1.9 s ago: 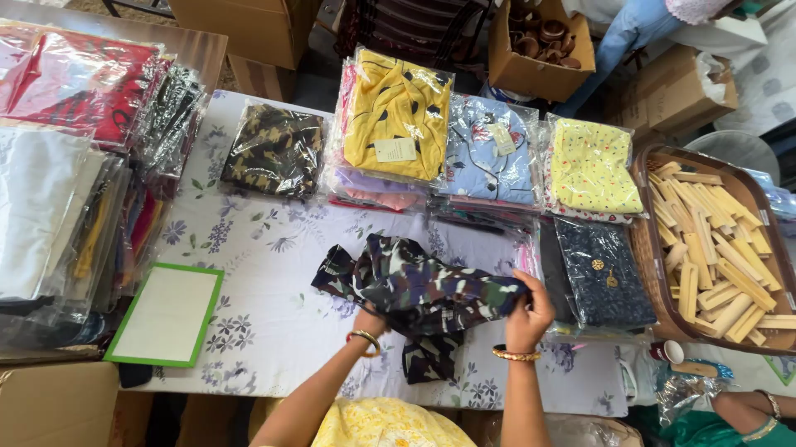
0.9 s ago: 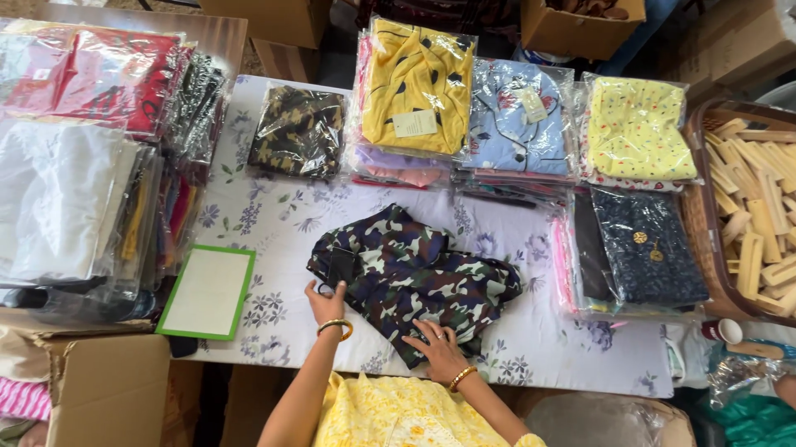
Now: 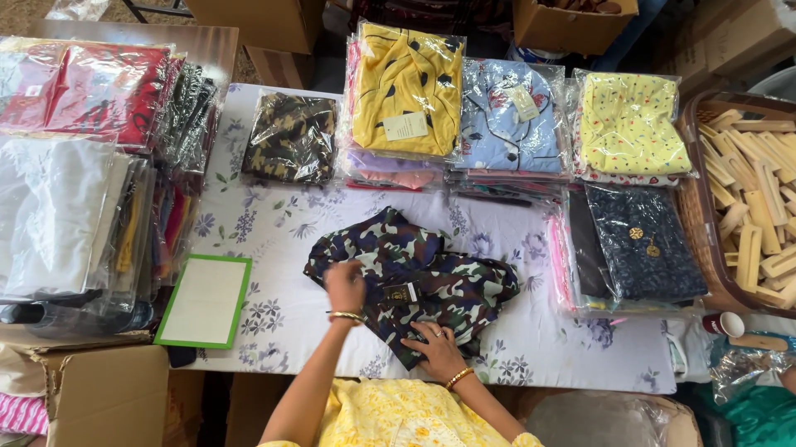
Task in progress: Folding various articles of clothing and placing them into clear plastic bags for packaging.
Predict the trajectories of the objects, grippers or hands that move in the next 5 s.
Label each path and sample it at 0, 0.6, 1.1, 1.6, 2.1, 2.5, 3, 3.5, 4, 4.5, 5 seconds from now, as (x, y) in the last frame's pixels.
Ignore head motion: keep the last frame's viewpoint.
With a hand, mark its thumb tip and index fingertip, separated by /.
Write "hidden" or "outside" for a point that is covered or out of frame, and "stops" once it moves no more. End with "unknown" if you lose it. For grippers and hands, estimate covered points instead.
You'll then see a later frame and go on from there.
navy camouflage pants: (410, 283) (420, 278) (426, 291) (412, 314) (321, 329) (214, 305) (308, 193) (327, 282) (319, 279) (312, 278) (311, 278)
left hand: (357, 275)/(360, 265) (378, 283)/(378, 271) (393, 329)/(395, 299) (351, 347)/(378, 324) (252, 307)/(248, 300) (74, 250)/(74, 246) (80, 153)/(73, 149) (150, 271)/(165, 245) (159, 275)/(170, 250) (155, 274)/(143, 249) (150, 276)/(134, 255)
right hand: (420, 364)/(403, 343) (406, 323)/(406, 317) (403, 330)/(412, 314) (410, 368)/(412, 342) (397, 373)/(394, 352) (406, 369)/(403, 346) (541, 254)/(559, 259) (501, 325)/(499, 316) (510, 300)/(513, 287) (532, 286)/(536, 279) (520, 295)/(524, 294)

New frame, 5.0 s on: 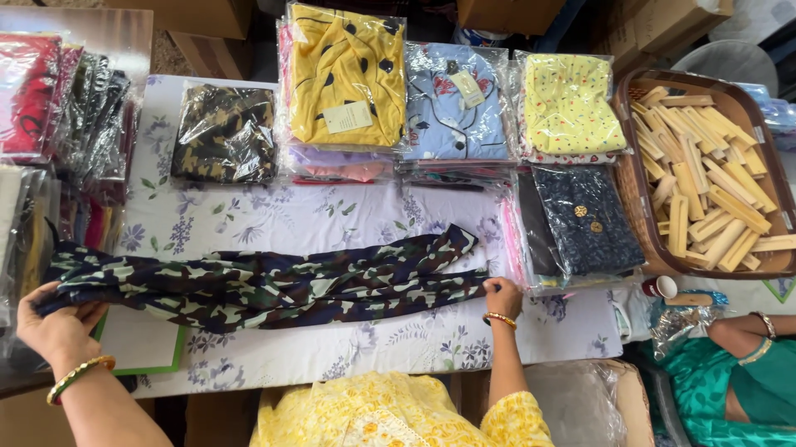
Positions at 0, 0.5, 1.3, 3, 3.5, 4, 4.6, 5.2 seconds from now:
navy camouflage pants: (267, 288) (266, 288) (269, 277) (268, 280) (267, 279) (257, 269) (290, 215) (293, 253)
left hand: (79, 304)/(56, 283) (69, 308)/(41, 288) (28, 290)/(41, 277) unknown
right hand: (485, 283)/(489, 281) (470, 267)/(470, 256) (489, 285)/(486, 278) (481, 279)/(480, 270) (481, 299)/(481, 277) (543, 273)/(541, 270) (542, 235)/(534, 227) (497, 280)/(497, 275)

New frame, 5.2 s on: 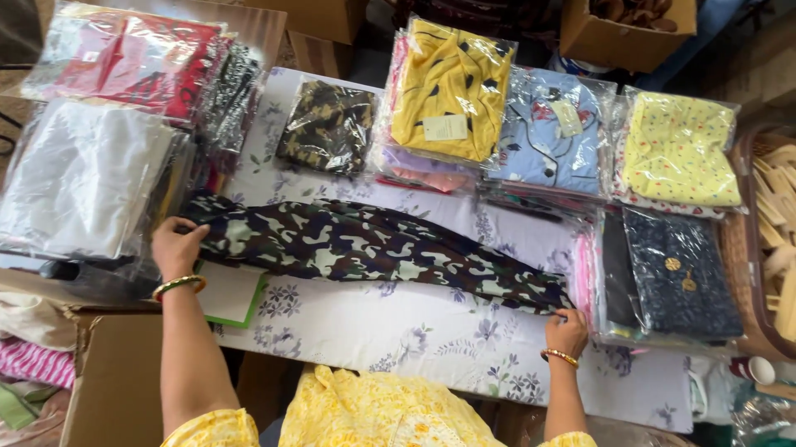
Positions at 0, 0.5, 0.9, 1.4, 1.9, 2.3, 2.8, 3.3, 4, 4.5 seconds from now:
navy camouflage pants: (367, 246) (361, 270) (366, 275) (395, 279) (346, 263) (362, 282) (365, 280) (380, 284) (376, 275) (364, 277)
left hand: (204, 227)/(193, 228) (213, 257)/(165, 223) (223, 263)/(196, 261) (287, 280)/(287, 262) (187, 234)/(171, 225) (209, 246)/(195, 241) (206, 258)/(182, 248) (369, 244)/(375, 240) (369, 250)/(376, 225) (306, 291)/(296, 267)
right hand: (559, 316)/(560, 311) (546, 326)/(554, 325) (535, 310)/(550, 317) (552, 320)/(558, 324) (563, 326)/(571, 328) (555, 335)/(561, 332) (558, 336)/(569, 338) (492, 296)/(494, 287) (512, 294)/(522, 285) (547, 334)/(561, 338)

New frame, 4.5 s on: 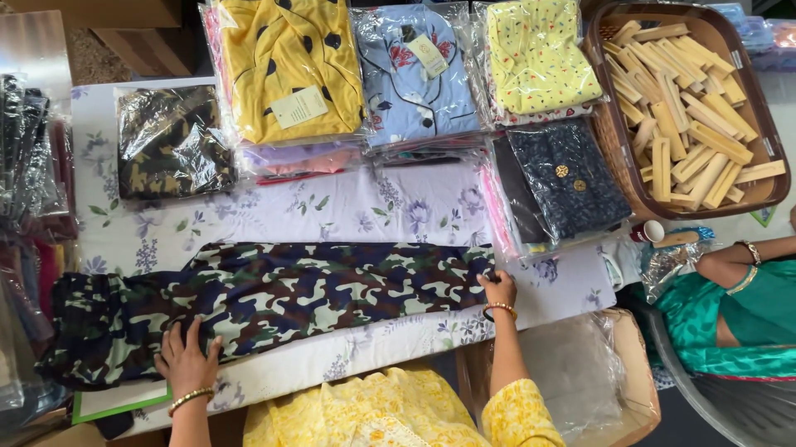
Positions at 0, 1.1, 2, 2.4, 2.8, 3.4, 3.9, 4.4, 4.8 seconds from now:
navy camouflage pants: (280, 298) (295, 303) (290, 298) (287, 294) (276, 298) (280, 294) (275, 295) (222, 316) (241, 306)
left hand: (219, 339)/(197, 319) (314, 263)/(317, 259) (263, 313)/(236, 290) (297, 282)/(284, 254) (255, 273)/(233, 249) (254, 339)/(228, 310) (278, 312)/(278, 299) (268, 309)/(256, 293) (274, 311)/(260, 297)
right hand: (479, 277)/(492, 275) (480, 260)/(489, 263) (481, 263)/(496, 255) (409, 279)/(415, 253) (447, 255)/(460, 229) (473, 271)/(493, 255) (435, 263)/(447, 256) (374, 293)/(380, 275) (369, 279)/(380, 271)

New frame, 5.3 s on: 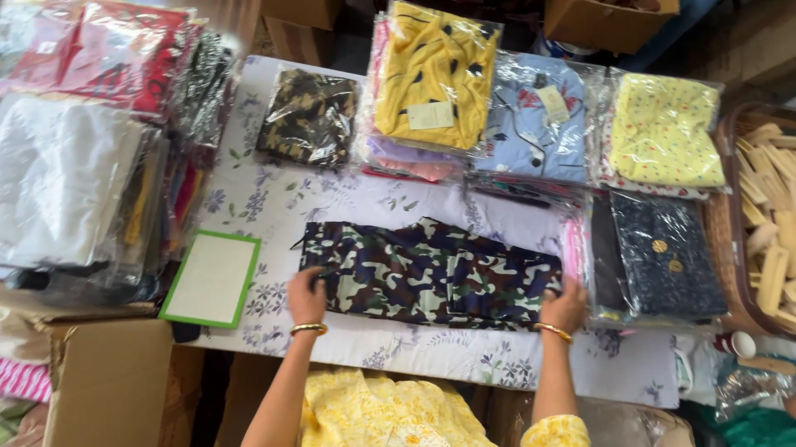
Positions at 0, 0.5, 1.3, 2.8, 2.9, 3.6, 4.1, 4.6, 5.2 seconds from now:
navy camouflage pants: (429, 273) (428, 270) (429, 272) (410, 271) (409, 270) (412, 266) (408, 264) stops
left hand: (323, 281)/(318, 269) (313, 268)/(296, 262) (325, 273)/(304, 243) (307, 273)/(286, 263) (314, 273)/(288, 266) (316, 247)/(301, 237) (368, 265)/(356, 259) (357, 268)/(360, 256) (402, 286)/(403, 256)
right hand: (543, 290)/(558, 278) (445, 304)/(465, 275) (461, 292)/(467, 276) (464, 256)/(468, 245) (443, 234)/(447, 222) (441, 230)/(451, 214) (490, 291)/(503, 274) (478, 297)/(493, 281) (432, 289)/(442, 261)

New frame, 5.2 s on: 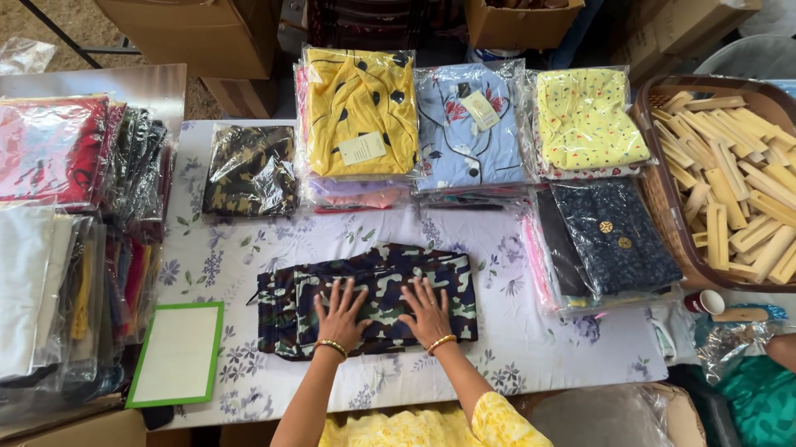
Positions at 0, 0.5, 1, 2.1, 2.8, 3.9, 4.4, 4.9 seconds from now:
navy camouflage pants: (367, 302) (368, 296) (366, 296) (328, 305) (322, 301) (361, 258) (385, 276) (383, 280)
bagged light blue pajamas: (469, 127) (469, 127) (469, 127) (469, 127) (478, 139) stops
left hand: (369, 320)/(365, 289) (357, 313)/(344, 282) (358, 314)/(344, 283) (301, 313)/(292, 293) (283, 315)/(266, 294) (358, 292)/(359, 261) (389, 326)/(385, 296) (396, 283)/(398, 270)
right hand: (400, 316)/(405, 286) (434, 300)/(446, 273) (434, 299)/(446, 271) (321, 342)/(324, 304) (481, 194)/(506, 194) (443, 300)/(455, 280) (439, 303)/(445, 286) (428, 254)/(435, 241)

